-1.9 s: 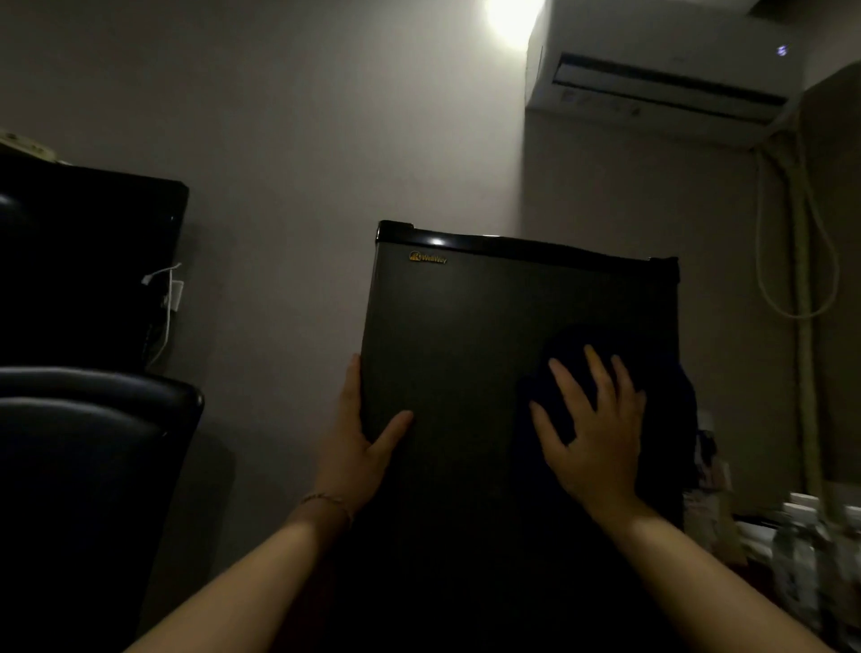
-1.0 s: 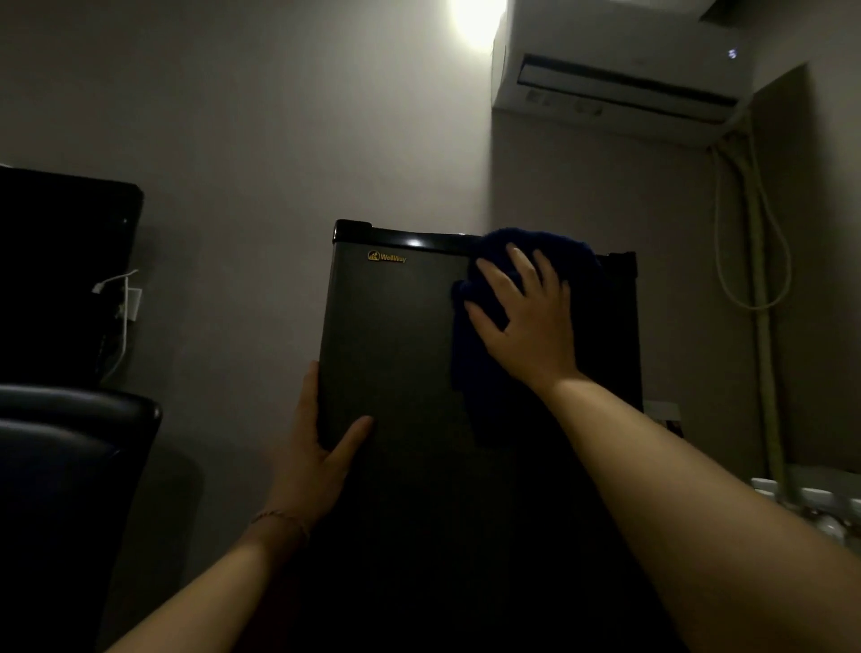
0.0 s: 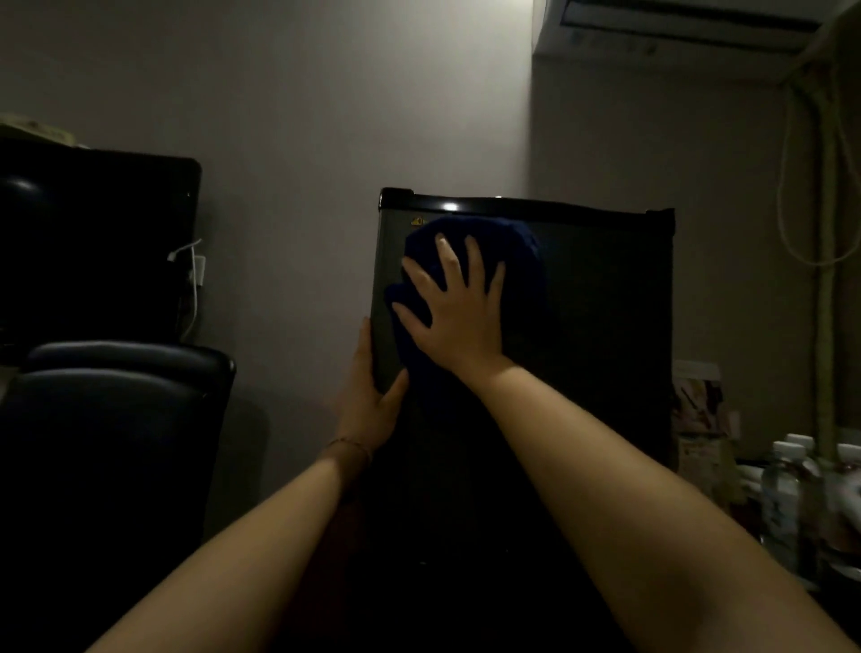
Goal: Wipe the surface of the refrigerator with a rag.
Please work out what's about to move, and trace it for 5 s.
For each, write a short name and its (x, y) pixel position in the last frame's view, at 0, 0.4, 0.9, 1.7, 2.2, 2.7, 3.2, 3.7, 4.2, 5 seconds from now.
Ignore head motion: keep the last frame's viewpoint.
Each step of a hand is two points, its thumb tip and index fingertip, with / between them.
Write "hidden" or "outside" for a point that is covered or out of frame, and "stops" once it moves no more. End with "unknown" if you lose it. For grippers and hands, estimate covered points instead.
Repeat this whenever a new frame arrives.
blue cloth rag: (464, 294) (451, 278) (558, 304) (467, 271) (634, 352) (491, 390) (598, 328) (627, 479) (479, 439) (597, 495)
left hand: (409, 369)/(367, 320) (413, 365)/(369, 317) (415, 367)/(365, 319) (413, 367)/(365, 321) (412, 367)/(364, 321) (408, 376)/(363, 332) (408, 375)/(364, 331) (408, 379)/(363, 338) (391, 432)/(360, 395) (387, 429)/(358, 398)
right hand: (402, 306)/(413, 262) (398, 304)/(396, 259) (499, 303)/(513, 263) (409, 277)/(414, 233) (565, 336)/(579, 298) (437, 409)/(441, 362) (536, 322)/(551, 282) (561, 461)/(581, 418) (425, 464)/(421, 415) (537, 541)/(529, 480)

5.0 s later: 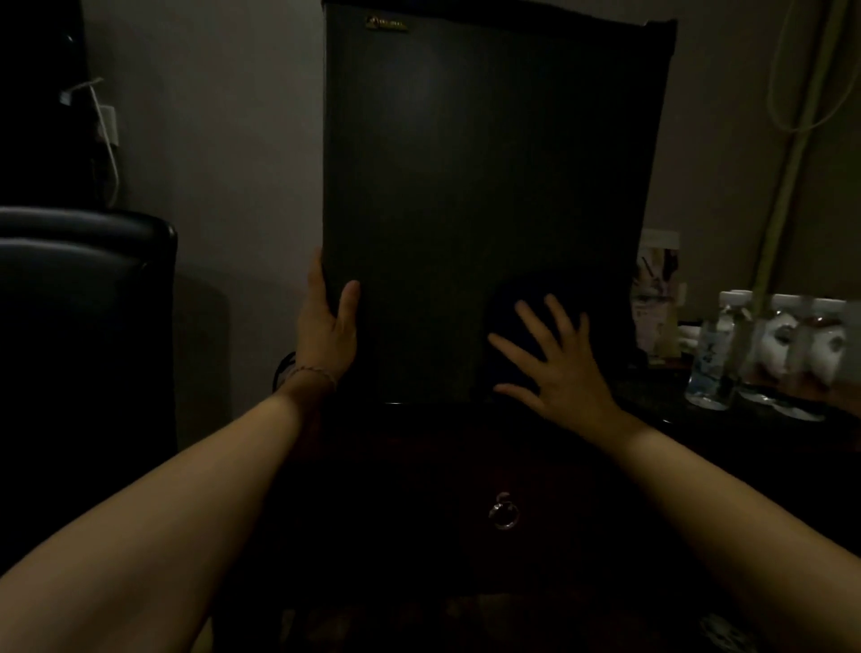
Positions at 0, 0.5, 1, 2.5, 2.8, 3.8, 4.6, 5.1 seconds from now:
blue cloth rag: (558, 337) (381, 332) (373, 134) (377, 38) (365, 54) (347, 48) (339, 123) (339, 69)
left hand: (351, 280)/(317, 252) (294, 263)/(320, 256) (272, 203)/(278, 204) (376, 2)/(351, 24) (365, 22)/(351, 33) (341, 33)/(340, 59) (339, 116)/(350, 137) unknown
right hand: (500, 381)/(495, 327) (355, 407)/(327, 365) (326, 202)/(312, 149) outside/(406, 12) (372, 22)/(372, 53) (379, 42)/(387, 80) (380, 53)/(384, 70) (379, 46)/(385, 73)

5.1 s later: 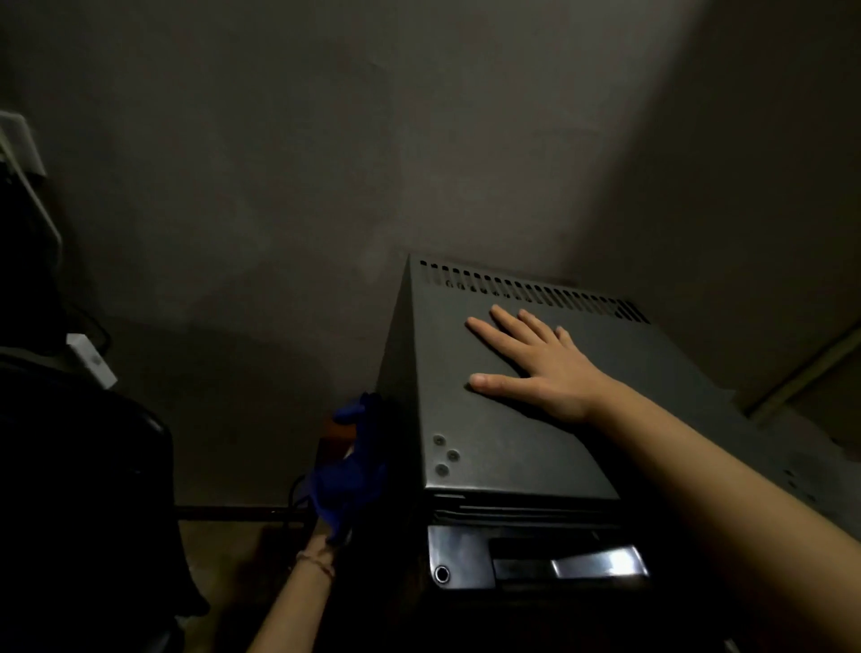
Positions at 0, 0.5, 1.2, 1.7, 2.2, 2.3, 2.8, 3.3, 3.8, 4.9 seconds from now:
blue cloth rag: (408, 382) (447, 488) (371, 404) (389, 408) (408, 297) (405, 289) (391, 440) (417, 369) (364, 432) (382, 352)
right hand: (477, 378)/(470, 317) (476, 378)/(470, 318) (477, 380)/(470, 319) (475, 379)/(468, 318) (475, 380)/(469, 318) (475, 381)/(468, 318) (475, 379)/(468, 321) (463, 374)/(463, 321) (393, 351)/(396, 300) (394, 349)/(394, 297)

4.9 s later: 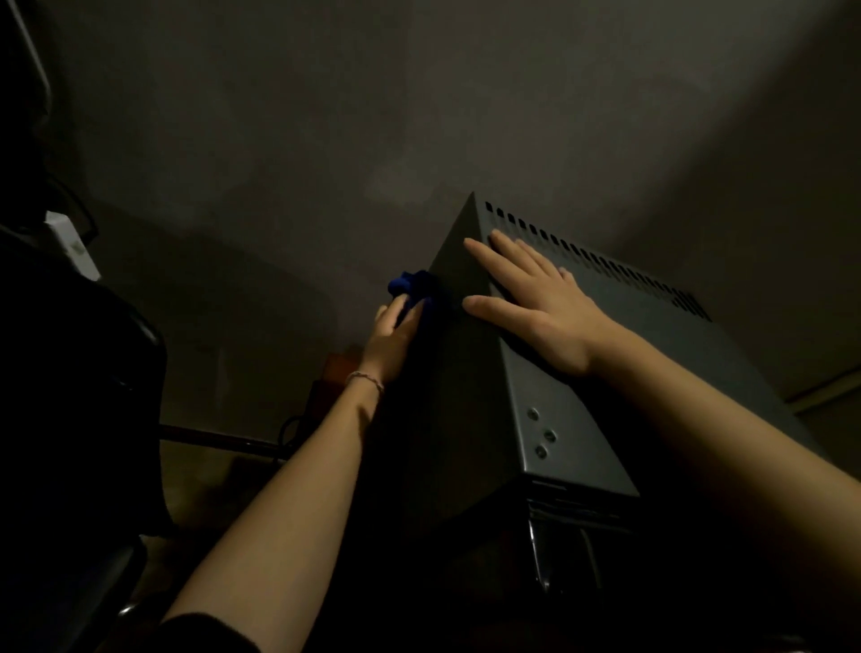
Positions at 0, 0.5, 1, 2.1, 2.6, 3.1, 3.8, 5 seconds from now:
blue cloth rag: (417, 299) (389, 445) (426, 325) (446, 401) (408, 307) (354, 461) (451, 328) (422, 436)
left hand: (418, 302)/(410, 294) (404, 461)/(401, 443) (451, 328)/(443, 322) (484, 441)/(468, 390) (425, 313)/(425, 309) (369, 467)/(356, 457) (477, 348)/(466, 329) (460, 475)/(427, 426)

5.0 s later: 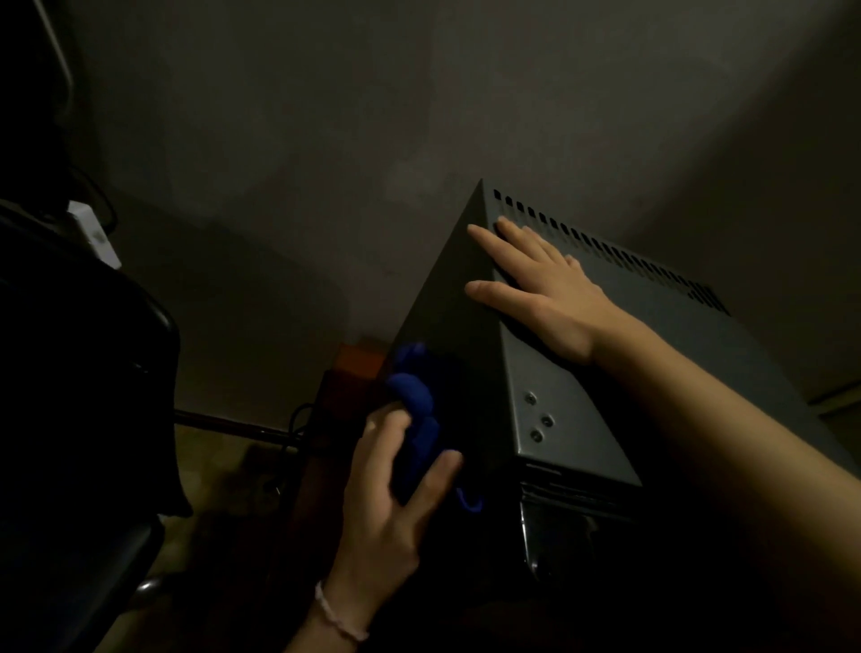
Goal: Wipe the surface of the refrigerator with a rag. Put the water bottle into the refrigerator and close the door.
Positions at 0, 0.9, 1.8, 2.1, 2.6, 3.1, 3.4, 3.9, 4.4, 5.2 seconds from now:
blue cloth rag: (420, 420) (375, 384) (465, 391) (475, 394) (562, 340) (822, 462) outside outside (854, 634) (747, 638)
left hand: (455, 458)/(426, 411) (390, 381)/(381, 383) (549, 465)/(526, 415) (565, 433)/(520, 394) (778, 433)/(690, 348) outside outside outside outside outside/(809, 649)
right hand: (472, 282)/(470, 221) (473, 279)/(469, 221) (472, 275)/(476, 220) (489, 268)/(486, 227) (731, 348)/(671, 257) outside outside outside outside outside

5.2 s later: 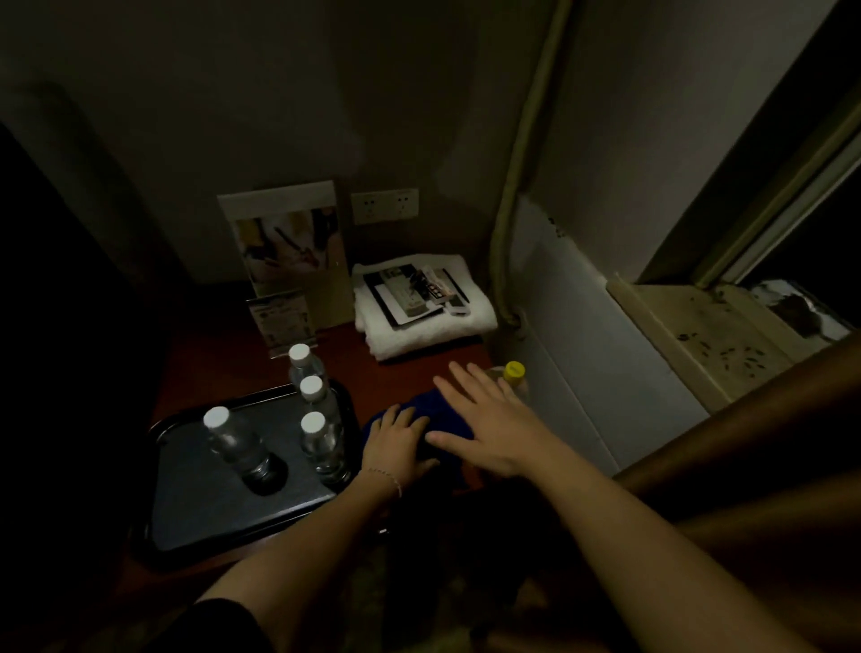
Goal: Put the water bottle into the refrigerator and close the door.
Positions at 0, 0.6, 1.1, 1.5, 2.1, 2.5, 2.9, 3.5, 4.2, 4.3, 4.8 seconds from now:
left hand: (435, 457)/(425, 413) (257, 426)/(239, 364) (239, 439)/(240, 416) (227, 442)/(228, 433) (205, 455)/(211, 442) (149, 477)/(134, 430) outside outside outside outside (105, 569)/(87, 468)
right hand: (431, 431)/(436, 372) (287, 436)/(293, 364) (283, 461)/(301, 434) (296, 454)/(300, 433) (293, 464)/(294, 449) (259, 471)/(273, 433) outside outside outside/(29, 490) outside/(28, 485) (213, 535)/(246, 468)

